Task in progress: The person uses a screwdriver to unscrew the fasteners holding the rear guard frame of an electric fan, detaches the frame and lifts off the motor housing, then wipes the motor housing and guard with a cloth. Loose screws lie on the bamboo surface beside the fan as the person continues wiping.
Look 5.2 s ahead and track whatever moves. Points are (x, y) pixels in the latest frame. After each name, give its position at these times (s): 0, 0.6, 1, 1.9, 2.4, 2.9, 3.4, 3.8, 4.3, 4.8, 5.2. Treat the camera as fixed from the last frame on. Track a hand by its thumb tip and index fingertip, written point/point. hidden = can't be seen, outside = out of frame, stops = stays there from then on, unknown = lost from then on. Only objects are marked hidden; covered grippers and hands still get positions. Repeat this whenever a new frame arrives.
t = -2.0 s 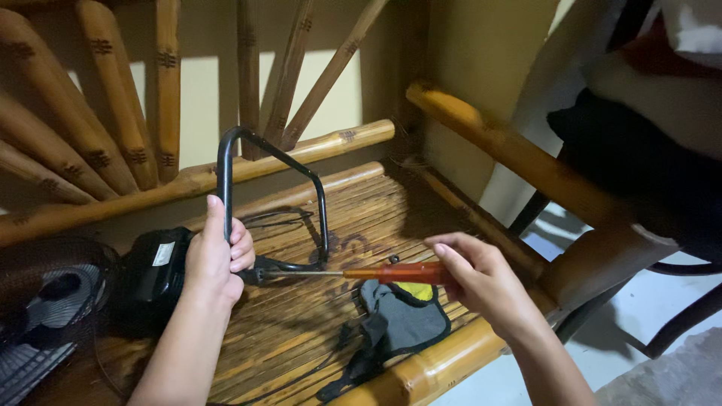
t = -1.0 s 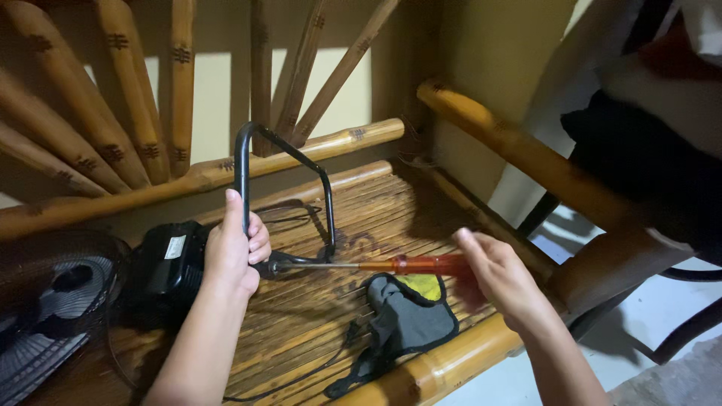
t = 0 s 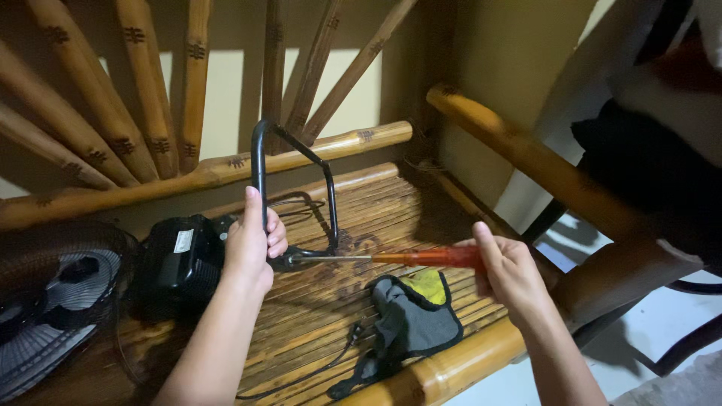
red-handled screwdriver: (406, 258) (406, 254) (405, 254) (367, 230) (338, 223) (397, 216) (433, 238) (440, 244) (446, 243) (445, 241) (439, 240)
black fan motor with tubular frame: (262, 220) (262, 219) (261, 220) (268, 220) (268, 218) (260, 217) (247, 218) (231, 250) (230, 248) (261, 273) (263, 276)
screw with black rubber foot: (291, 261) (291, 261) (291, 261) (291, 261) (297, 261) (359, 245) (417, 270) stops
left hand: (249, 188)/(266, 227) (250, 189)/(267, 227) (248, 188)/(267, 226) (254, 195)/(273, 228) (254, 201)/(274, 233) (249, 206)/(268, 242) (255, 218)/(258, 243) (235, 229)/(227, 265) (310, 221)/(299, 179) (309, 208)/(284, 200) (311, 204)/(287, 199)
right hand: (475, 226)/(463, 242) (471, 235)/(460, 235) (467, 234)/(459, 224) (333, 275)/(356, 278) (301, 270)/(320, 260) (361, 245)/(376, 242) (419, 270)/(429, 266) (450, 253)/(455, 265) (474, 261)/(476, 257) (462, 256)/(468, 247) (457, 256)/(465, 248)

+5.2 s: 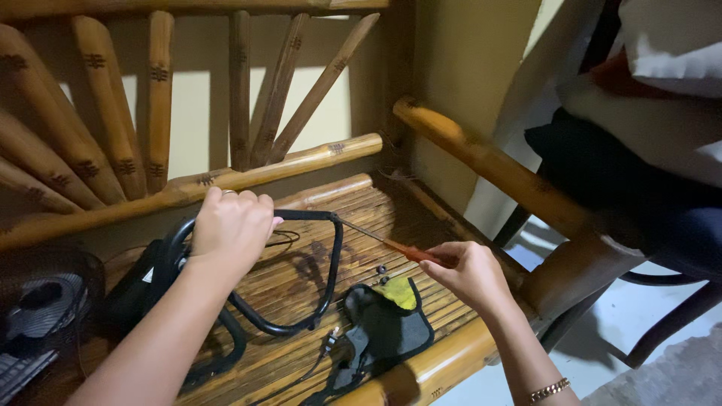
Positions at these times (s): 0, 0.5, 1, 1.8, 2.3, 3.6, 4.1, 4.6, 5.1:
red-handled screwdriver: (406, 250) (405, 251) (407, 252) (413, 242) (413, 243) (412, 244) (416, 234) (416, 240) (414, 252)
right hand: (424, 265)/(432, 257) (424, 266)/(434, 259) (426, 266)/(434, 257) (449, 231)/(457, 260) (450, 235)/(448, 243) (463, 238)/(456, 249) (454, 234)/(460, 228) (458, 238)/(461, 232) (462, 243)/(455, 246)

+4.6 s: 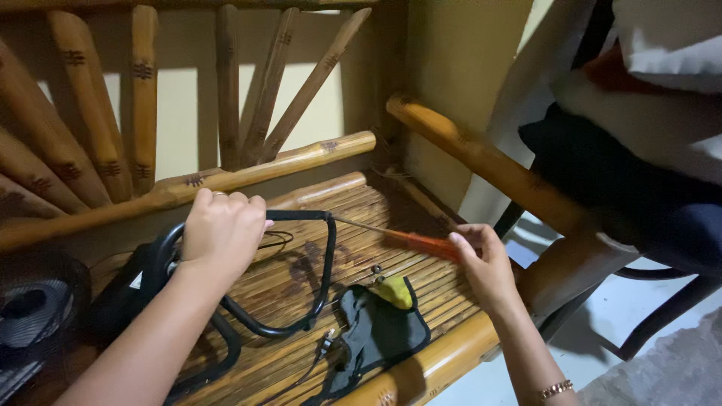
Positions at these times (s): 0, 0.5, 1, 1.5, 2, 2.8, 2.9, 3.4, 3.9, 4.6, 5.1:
red-handled screwdriver: (411, 239) (409, 250) (413, 242) (408, 247) (410, 239) (410, 242) (411, 240) (409, 245) (415, 234) (468, 237) (411, 297)
black fan motor with tubular frame: (226, 301) (226, 304) (228, 305) (227, 307) (228, 307) (195, 274) (196, 274) (198, 275) (199, 278) (213, 287) (213, 287)
screw with black rubber foot: (329, 215) (329, 215) (329, 215) (329, 215) (329, 215) (329, 215) (329, 215) (330, 214) (334, 210) (368, 267) hidden
left hand: (269, 224)/(247, 221) (270, 225)/(249, 221) (269, 224)/(248, 222) (269, 225)/(248, 222) (267, 222)/(246, 222) (289, 214)/(286, 211) (308, 214)/(309, 211) (319, 205)/(318, 208) (322, 204)/(323, 207) (363, 264)/(367, 245) (193, 244)/(157, 209)
right hand: (453, 236)/(456, 229) (458, 241)/(450, 244) (463, 232)/(459, 238) (445, 245)/(454, 233) (463, 246)/(461, 233) (463, 235)/(451, 242) (456, 243)/(455, 235) (458, 241)/(452, 243) (464, 240)/(460, 230) (520, 242)/(512, 241) (458, 274)/(451, 281)

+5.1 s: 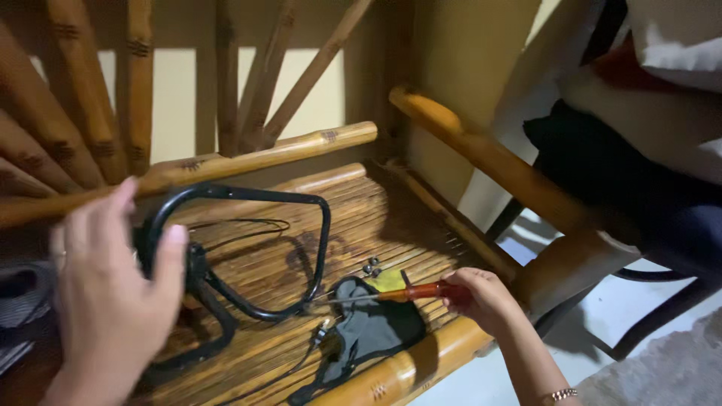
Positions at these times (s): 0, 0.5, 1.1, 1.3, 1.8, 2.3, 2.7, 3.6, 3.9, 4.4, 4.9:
red-handled screwdriver: (406, 293) (420, 250) (401, 284) (389, 288) (392, 285) (387, 289) (389, 298) (382, 283) (386, 285) (381, 293) (389, 282)
black fan motor with tubular frame: (205, 274) (198, 269) (216, 229) (214, 229) (217, 237) (219, 235) (218, 241) (215, 241) (217, 238) stops
left hand: (183, 228)/(147, 190) (203, 379)/(208, 322) (227, 221)/(238, 236) (210, 218)/(229, 234) (210, 213)/(226, 231) (211, 212)/(228, 230) (209, 210)/(227, 229) (204, 208)/(222, 229) (205, 204)/(223, 228) stops
right hand: (454, 272)/(446, 279) (463, 254)/(448, 266) (429, 298)/(435, 289) (411, 300)/(416, 289) (412, 295)/(415, 286) (404, 292)/(406, 294) (403, 289)/(417, 312) (419, 269)/(425, 280) (429, 265)/(423, 290) (418, 290)/(421, 292) (439, 269)/(422, 284)

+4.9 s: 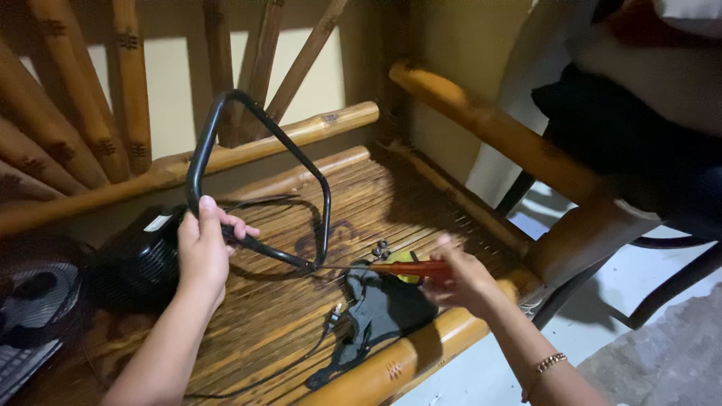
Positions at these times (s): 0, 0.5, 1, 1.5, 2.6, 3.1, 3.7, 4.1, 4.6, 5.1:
red-handled screwdriver: (395, 267) (394, 269) (393, 281) (392, 267) (390, 269) (394, 277) (432, 250) (433, 267) stops
black fan motor with tubular frame: (222, 231) (220, 232) (220, 232) (221, 234) (221, 235) (226, 237) (228, 235) (235, 236) stops
screw with black rubber foot: (310, 267) (310, 267) (310, 267) (310, 267) (310, 267) (310, 267) (310, 267) (318, 266) (321, 266) (361, 239)
left hand: (205, 198)/(225, 219) (204, 198)/(224, 219) (204, 197)/(224, 218) (204, 198)/(223, 218) (203, 197)/(222, 217) (207, 198)/(227, 219) (212, 200)/(231, 221) (223, 202)/(242, 222) (227, 204)/(246, 223) (224, 206)/(241, 226)
right hand: (445, 251)/(428, 267) (442, 256)/(428, 259) (430, 260)/(422, 278) (440, 242)/(425, 268) (432, 261)/(430, 250) (428, 286)/(423, 254) (450, 264)/(454, 253) (322, 275)/(334, 258) (330, 276)/(334, 269) (368, 249)/(367, 241)

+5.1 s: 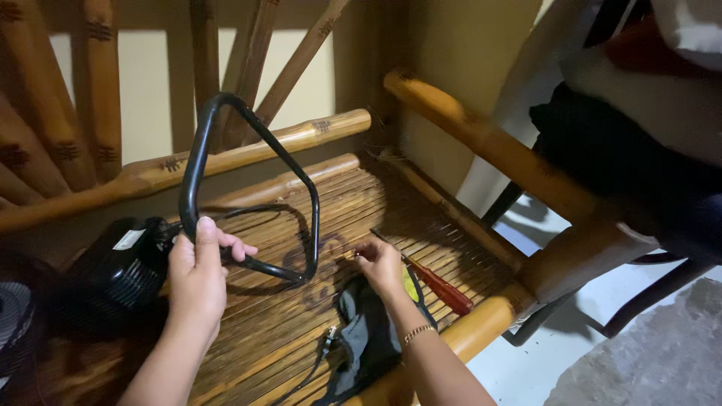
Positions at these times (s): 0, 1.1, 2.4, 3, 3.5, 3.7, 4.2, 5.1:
black fan motor with tubular frame: (222, 253) (220, 255) (223, 253) (183, 270) (181, 279) (170, 282) (217, 275) (200, 245)
gray and yellow cloth: (372, 329) (372, 329) (372, 329) (300, 287) outside hidden outside (221, 395)
screw with black rubber foot: (357, 255) (369, 268) hidden hidden hidden hidden hidden hidden
left hand: (205, 220)/(224, 242) (207, 221)/(228, 242) (208, 222)/(229, 242) (229, 243)/(231, 258) (148, 282)/(137, 285) (153, 313)/(101, 294) (174, 294)/(106, 279) (126, 255)/(60, 146)
right hand: (360, 260)/(359, 250) (367, 278)/(379, 275) (376, 246)/(377, 241) (370, 230)/(364, 242) (247, 170)/(237, 186) (237, 180)/(231, 194) (296, 267)/(281, 270) (303, 361)/(327, 359)

